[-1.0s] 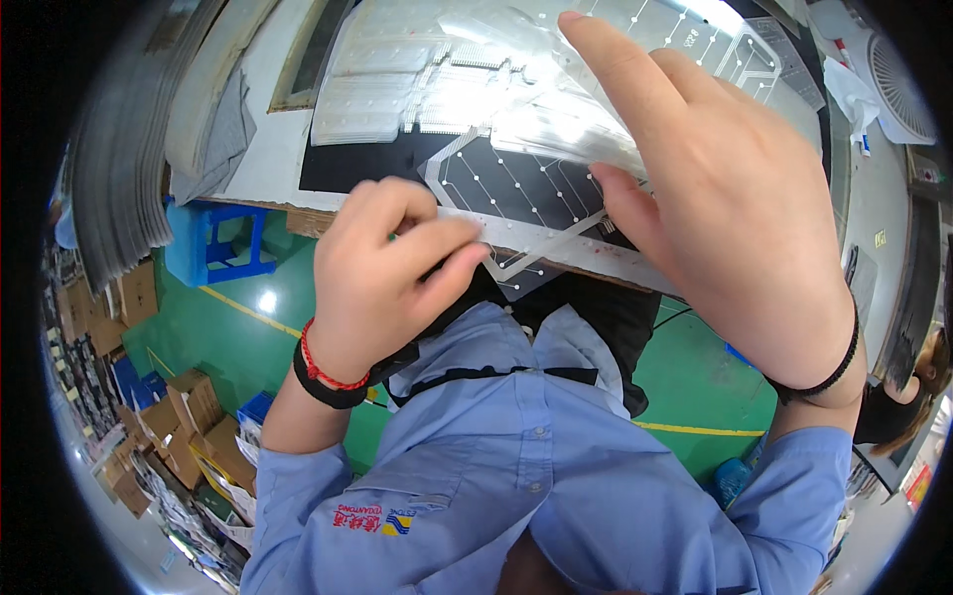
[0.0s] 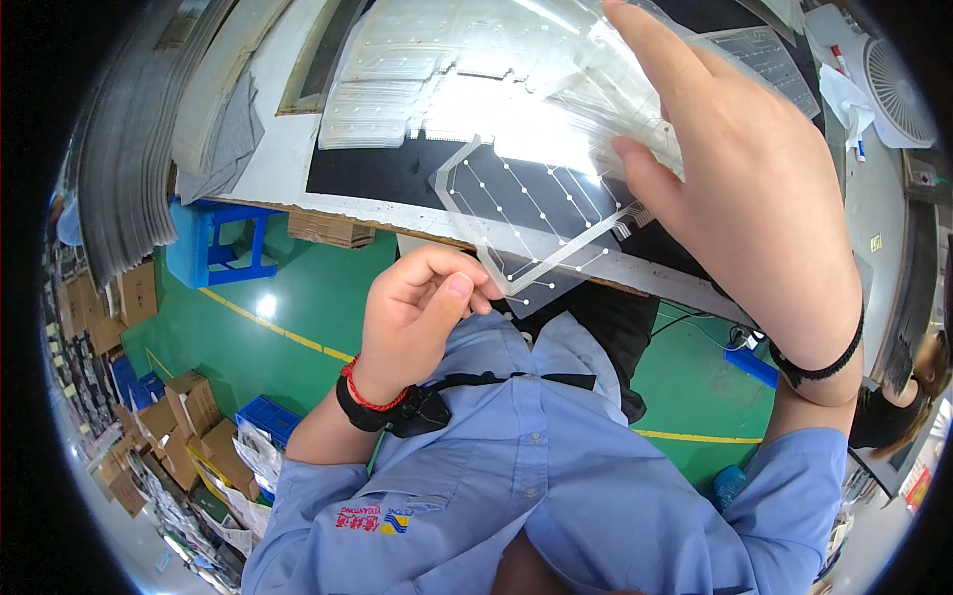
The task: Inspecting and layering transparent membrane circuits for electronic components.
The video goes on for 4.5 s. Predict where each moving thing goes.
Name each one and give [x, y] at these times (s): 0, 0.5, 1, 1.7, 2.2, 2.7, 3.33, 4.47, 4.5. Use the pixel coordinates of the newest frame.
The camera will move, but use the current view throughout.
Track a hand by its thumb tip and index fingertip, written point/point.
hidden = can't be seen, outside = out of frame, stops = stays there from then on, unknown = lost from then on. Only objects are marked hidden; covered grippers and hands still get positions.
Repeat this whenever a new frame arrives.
transparent membrane circuit sheet: [610, 74] [632, 87] [604, 125] [610, 108] [618, 128] [615, 139] [593, 104] [676, 111] [695, 102]
long dotted membrane circuit sheet: [596, 178] [592, 179] [592, 179] [591, 175] [591, 173] [590, 170] [590, 173] [721, 94] [737, 94]
left hand: [463, 286]/[482, 281] [410, 265]/[393, 239] [463, 295]/[485, 279] [485, 288]/[499, 290] [487, 287]/[498, 288] [490, 285]/[500, 289] [487, 280]/[499, 287] [411, 238]/[437, 230] [396, 236]/[430, 219]
right hand: [653, 164]/[611, 37] [654, 186]/[612, 60] [607, 295]/[564, 141] [621, 269]/[597, 152] [595, 272]/[577, 157] [539, 285]/[530, 168] [597, 201]/[601, 178] [640, 222]/[665, 194] [647, 221]/[676, 197]

